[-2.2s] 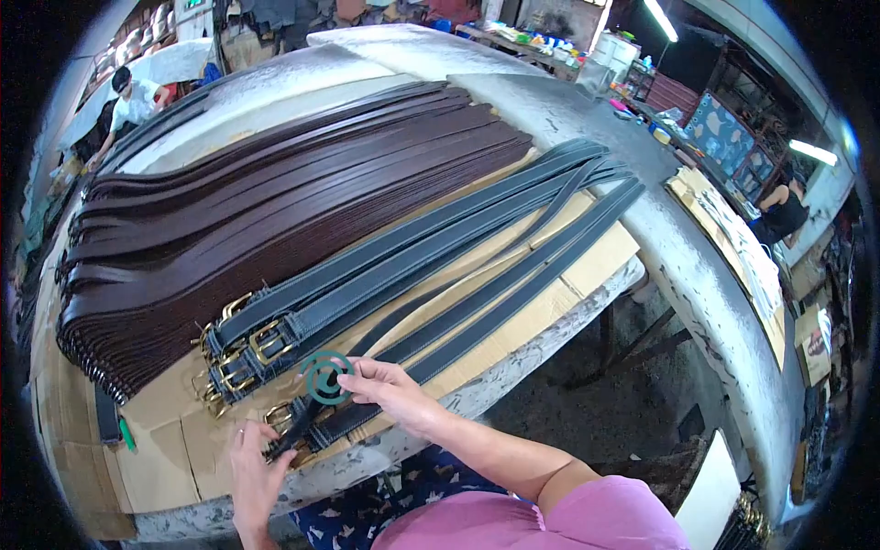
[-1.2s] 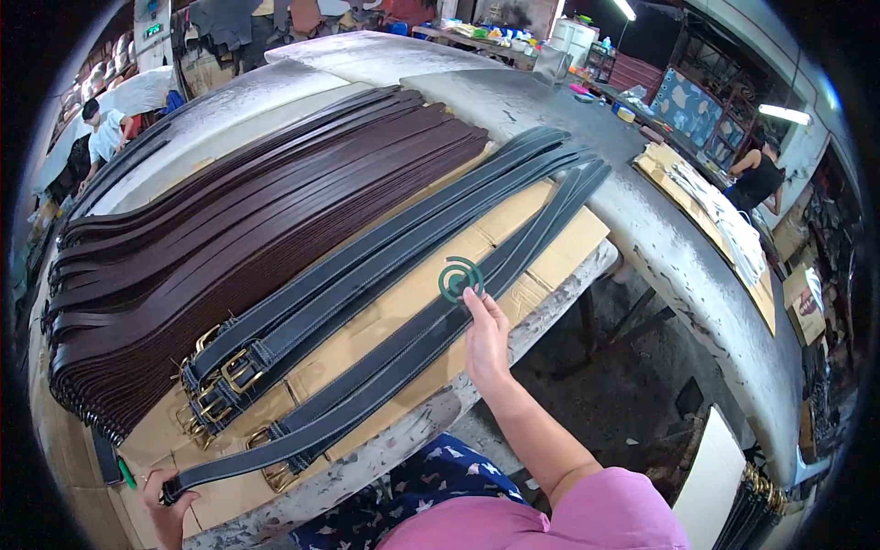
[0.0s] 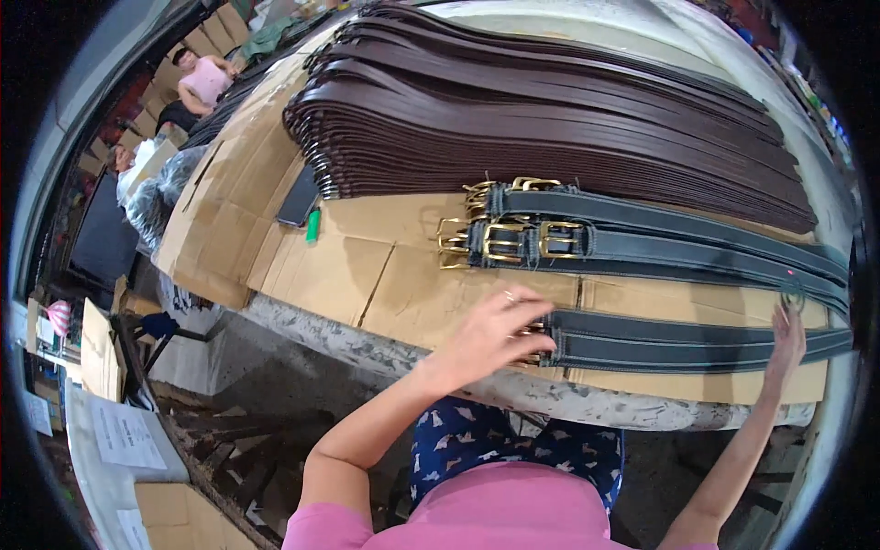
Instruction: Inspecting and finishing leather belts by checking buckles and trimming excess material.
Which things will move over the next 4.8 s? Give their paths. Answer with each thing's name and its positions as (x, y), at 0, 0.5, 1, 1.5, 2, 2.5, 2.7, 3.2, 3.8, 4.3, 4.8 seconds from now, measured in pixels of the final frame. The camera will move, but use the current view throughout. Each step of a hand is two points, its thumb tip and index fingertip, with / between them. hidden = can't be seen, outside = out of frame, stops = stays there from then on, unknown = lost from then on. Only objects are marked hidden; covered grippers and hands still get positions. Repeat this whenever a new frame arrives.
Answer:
green mosquito coil: (792, 297) (677, 253) (681, 282) (594, 329) (564, 344) (552, 359) (551, 360) (550, 360) (553, 359) (703, 384) (752, 433)
dark blue belt with brass buckle: (722, 258) (734, 266) (733, 329) (705, 328) (697, 328) stops
left hand: (551, 350)/(551, 311) (574, 265)/(585, 224) (546, 345)/(548, 302) (541, 358)/(529, 331) (523, 358)/(524, 347) (519, 358)/(522, 345) (519, 358)/(522, 345) (518, 358)/(521, 346) (518, 358)/(522, 345) (521, 306)/(532, 296) (522, 306)/(526, 301)
right hand: (795, 314)/(790, 303) (683, 271)/(679, 282) (687, 301)/(683, 311) (600, 349)/(596, 351) (572, 366)/(583, 370) (560, 376)/(577, 381) (560, 377)/(576, 380) (558, 378)/(574, 381) (561, 377)/(577, 380) (715, 401)/(715, 385) (763, 436)/(767, 426)

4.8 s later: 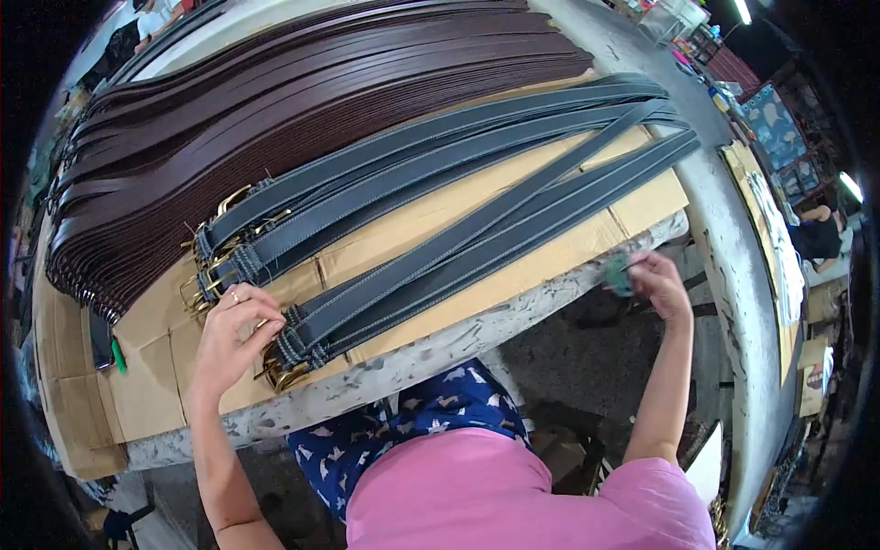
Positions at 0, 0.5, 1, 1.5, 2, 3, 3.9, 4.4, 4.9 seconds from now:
green mosquito coil: (620, 275) (647, 264) (410, 271) (326, 317) (325, 319) (301, 328) (295, 330) stops
dark blue belt with brass buckle: (461, 234) (461, 237) (454, 234) (431, 246) (427, 248) (426, 251) (410, 263) (405, 268) (405, 268)
left hand: (276, 327)/(276, 320) (297, 326)/(306, 306) (286, 318)/(280, 312) (286, 331)/(282, 327) (286, 332)/(282, 327) (310, 376)/(278, 339) stops
right hand: (634, 272)/(634, 259) (655, 268)/(650, 255) (428, 278)/(432, 292) (336, 321)/(356, 321) (337, 323)/(354, 320) (315, 332)/(334, 333) (303, 331)/(323, 330) (298, 330)/(323, 330) (294, 328)/(322, 327)

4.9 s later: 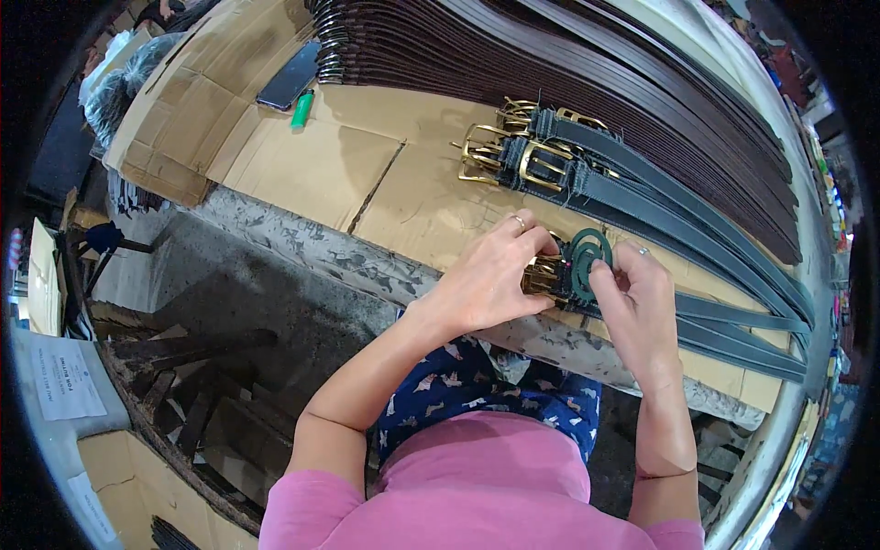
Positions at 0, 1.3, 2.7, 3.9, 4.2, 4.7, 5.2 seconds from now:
green mosquito coil: (590, 264) (599, 279) (599, 277) (600, 277) (612, 266) (622, 285) (614, 295)
left hand: (546, 299)/(547, 252) (543, 305)/(556, 257) (540, 302)/(557, 257) (546, 304)/(559, 257) (546, 304)/(558, 257) (572, 250)/(557, 260) (557, 273)/(545, 264)
right hand: (600, 266)/(617, 287) (611, 292)/(620, 300) (609, 287)/(620, 297) (610, 285)/(624, 299) (624, 279)/(634, 296) (633, 298)/(618, 300) (621, 314)/(609, 310)

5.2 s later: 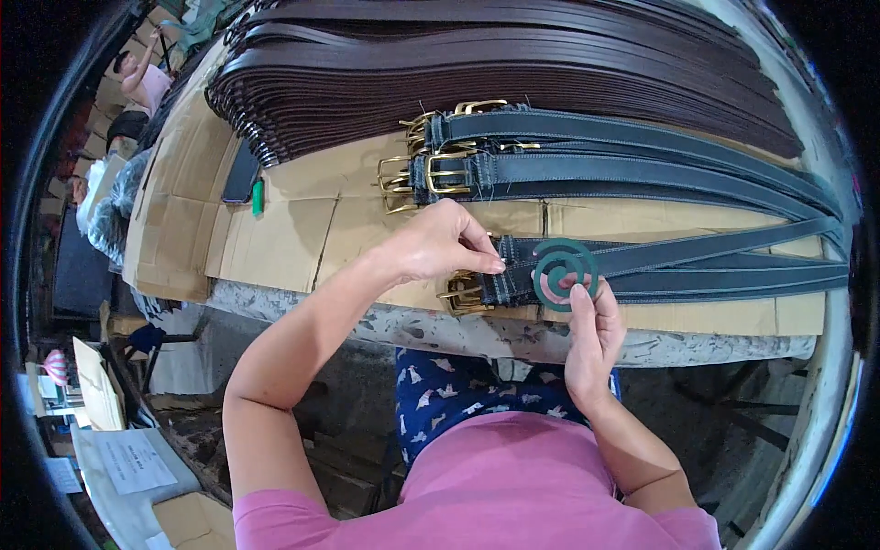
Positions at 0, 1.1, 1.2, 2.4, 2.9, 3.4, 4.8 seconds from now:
green mosquito coil: (565, 274) (556, 275) (556, 275) (573, 264) (588, 258) (566, 267) (539, 300)
left hand: (500, 271)/(492, 265) (482, 260)/(488, 255) (482, 261)/(486, 257) (501, 264)/(504, 263) (507, 291)/(502, 284) (482, 291)/(493, 281) (487, 294)/(496, 280)
right hand: (579, 292)/(565, 291) (570, 294)/(556, 290) (569, 294)/(556, 290) (588, 281)/(567, 278) (604, 271)/(585, 276) (586, 275)/(570, 281) (549, 314)/(564, 325)

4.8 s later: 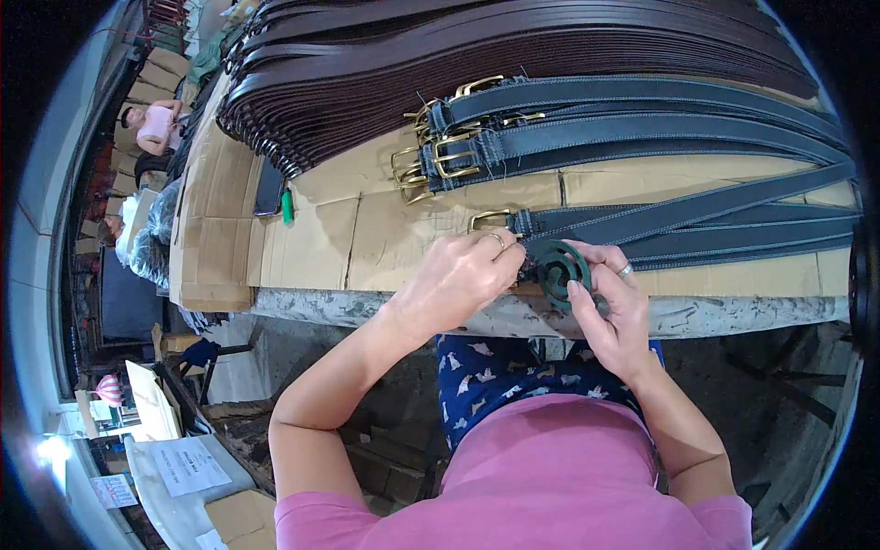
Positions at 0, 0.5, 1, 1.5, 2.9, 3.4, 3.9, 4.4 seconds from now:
green mosquito coil: (562, 274) (588, 259) (588, 258) (586, 259) (523, 235) (518, 237) (517, 238) (567, 191)
left hand: (510, 273)/(517, 257) (483, 227)/(488, 218) (503, 248)/(503, 246) (500, 247)/(495, 244) (498, 244)/(499, 241) (499, 245)/(498, 241) (499, 243)/(500, 241) (495, 266)/(486, 228)
right hand: (574, 288)/(591, 297) (601, 269)/(591, 273) (604, 267)/(592, 270) (598, 270)/(591, 274) (532, 231)/(562, 243) (525, 232)/(554, 241) (525, 232)/(553, 241) (580, 194)/(583, 209)

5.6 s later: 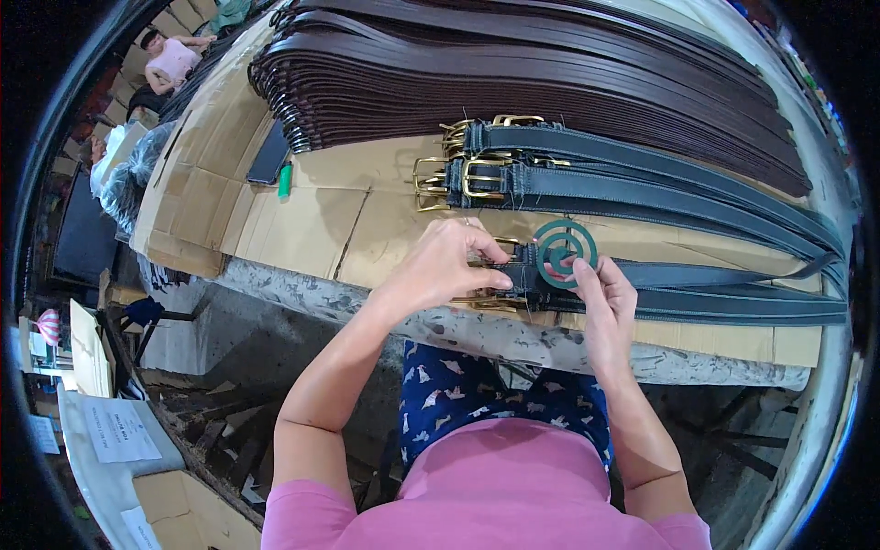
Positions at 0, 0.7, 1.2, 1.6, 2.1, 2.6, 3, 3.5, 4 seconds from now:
green mosquito coil: (565, 254) (538, 268) (527, 273) (564, 256) (552, 270) (549, 272) (541, 283) (532, 293) (570, 273)
dark blue belt with brass buckle: (687, 275) (672, 273) (668, 273) (672, 272) (677, 272) (675, 272) (669, 272) stops
left hand: (502, 281)/(503, 259) (490, 263)/(483, 257) (490, 265)/(484, 259) (486, 280)/(486, 254) (502, 277)/(495, 275) (503, 278)/(495, 275) (481, 272)/(477, 275) (477, 279)/(472, 280) (465, 281)/(455, 267)
right hand: (578, 262)/(565, 272) (552, 275)/(555, 287) (540, 279)/(553, 286) (574, 263)/(565, 273) (566, 274)/(567, 285) (563, 276)/(575, 290) (555, 288)/(569, 301) (546, 303)/(567, 312) (580, 285)/(584, 302)

